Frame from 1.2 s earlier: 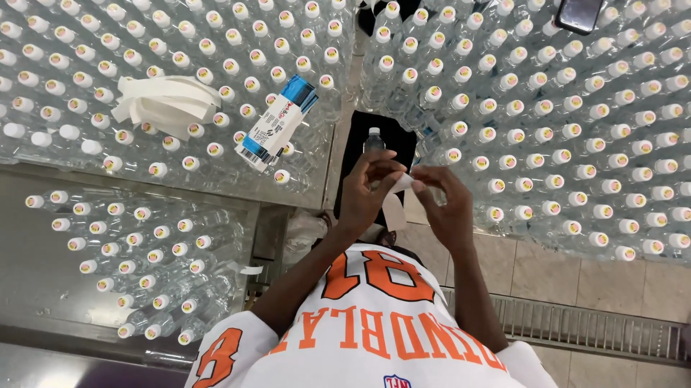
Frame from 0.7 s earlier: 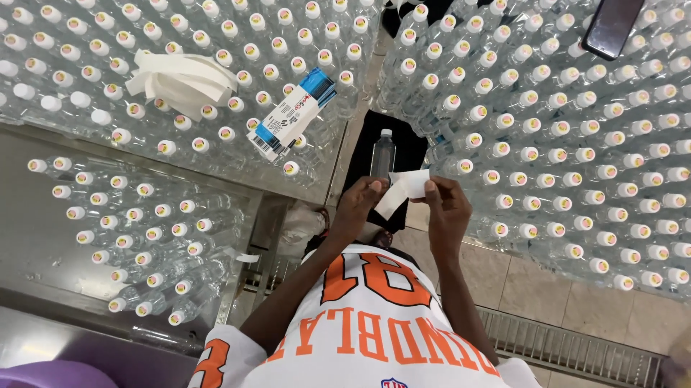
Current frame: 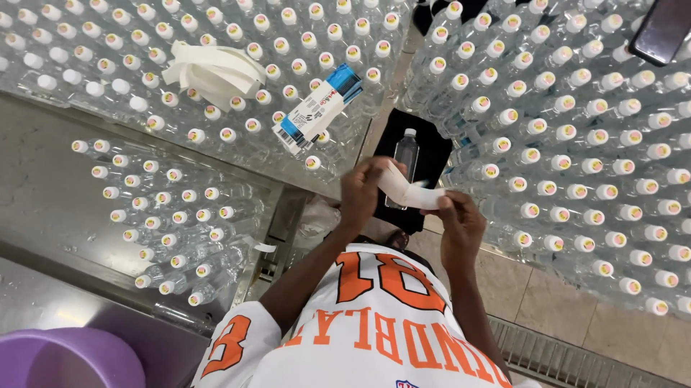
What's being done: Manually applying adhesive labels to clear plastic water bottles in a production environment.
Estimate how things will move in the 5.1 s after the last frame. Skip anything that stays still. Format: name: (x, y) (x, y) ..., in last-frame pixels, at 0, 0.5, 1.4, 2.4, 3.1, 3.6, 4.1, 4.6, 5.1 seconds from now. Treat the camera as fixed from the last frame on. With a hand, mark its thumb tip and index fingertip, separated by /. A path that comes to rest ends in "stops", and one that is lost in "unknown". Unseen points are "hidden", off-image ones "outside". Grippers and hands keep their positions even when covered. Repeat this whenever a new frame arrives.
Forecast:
clear plastic water bottle: (405, 160) (405, 160) (405, 160) (405, 160) (405, 160) (405, 160) (405, 160) (438, 158) (428, 196)
blue and white adhesive label: (425, 197) (470, 197) (421, 176) (401, 191) (401, 191) (400, 191) (398, 187) (423, 201) (432, 197)
white label backing strip: (393, 183) (208, 49) (221, 62) stops
left hand: (387, 158)/(397, 159) (153, 26)/(156, 20) (418, 166)/(416, 156) (395, 195)/(391, 199) (395, 191)/(385, 196) (394, 189)/(387, 196) (391, 188)/(385, 191) (411, 164)/(384, 147) (421, 148)/(402, 142)
right hand: (445, 198)/(442, 194) (492, 206)/(490, 201) (475, 187)/(472, 177) (412, 197)/(417, 202) (415, 191)/(414, 195) (413, 191)/(412, 195) (396, 189)/(417, 189) (416, 215)/(452, 189) (416, 206)/(440, 185)

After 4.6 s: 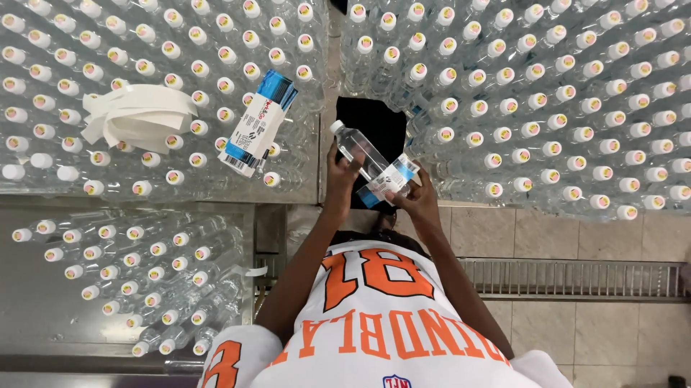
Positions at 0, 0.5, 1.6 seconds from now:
clear plastic water bottle: (367, 160) (369, 159) (444, 155)
blue and white adhesive label: (389, 181) (394, 177) (393, 155)
left hand: (365, 150)/(336, 139) (369, 132)/(350, 130) (404, 193)/(404, 170)
right hand: (387, 198)/(414, 161) (383, 190)/(398, 163) (438, 155)/(446, 142)

